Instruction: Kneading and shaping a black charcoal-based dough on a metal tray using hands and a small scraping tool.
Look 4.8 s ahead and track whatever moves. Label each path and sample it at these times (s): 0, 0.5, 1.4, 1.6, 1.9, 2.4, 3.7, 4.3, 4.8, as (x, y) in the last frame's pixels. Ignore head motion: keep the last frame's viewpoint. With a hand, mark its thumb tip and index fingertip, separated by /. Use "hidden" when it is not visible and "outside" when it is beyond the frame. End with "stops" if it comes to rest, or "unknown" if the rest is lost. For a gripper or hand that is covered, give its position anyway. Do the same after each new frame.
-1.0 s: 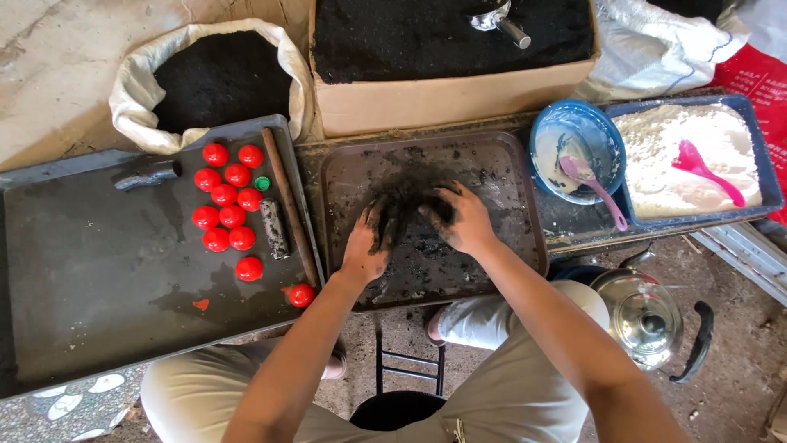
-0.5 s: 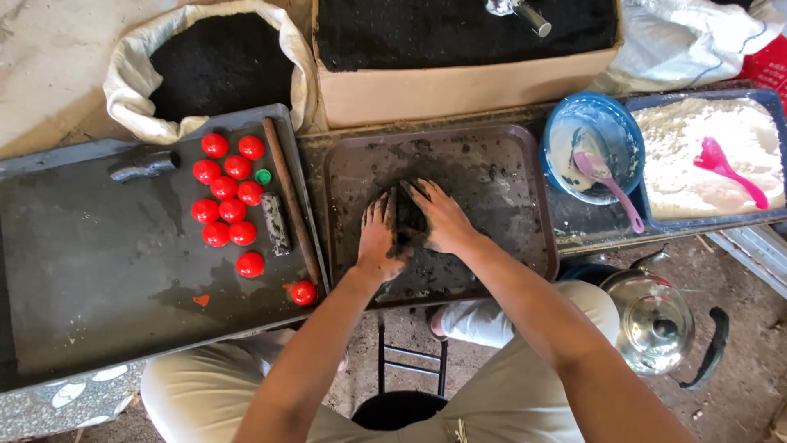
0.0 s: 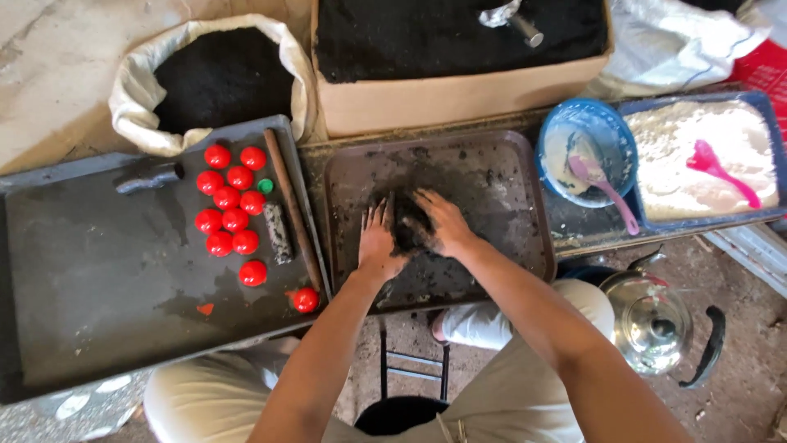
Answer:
black charcoal dough lump: (409, 221) (425, 225) (412, 226) (409, 224) (411, 223) (409, 220) (430, 202) stops
left hand: (417, 251)/(395, 199) (410, 273)/(374, 216) (408, 258)/(397, 227) (382, 246)/(386, 235) (367, 283)/(378, 218) (391, 257)/(390, 203) (421, 199)/(395, 176) (431, 221)/(417, 189) (437, 221)/(421, 190)
right hand: (409, 225)/(405, 192) (466, 217)/(489, 201) (429, 217)/(432, 193) (422, 224)/(427, 188) (470, 242)/(436, 191) (426, 249)/(419, 193) (420, 218)/(433, 180) (426, 248)/(435, 184) (429, 181)/(427, 179)

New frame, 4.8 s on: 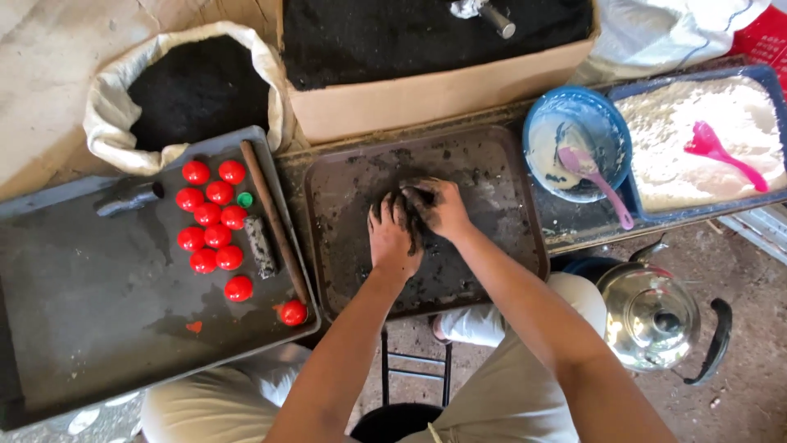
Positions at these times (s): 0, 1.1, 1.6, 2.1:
black charcoal dough lump: (409, 209) (391, 221) (395, 207) (390, 210)
left hand: (418, 229)/(400, 198) (363, 226)/(366, 225) (363, 205)/(380, 205) (382, 213)/(384, 197)
right hand: (404, 191)/(402, 188) (392, 246)/(400, 201) (391, 217)/(405, 198) (392, 249)/(395, 193)

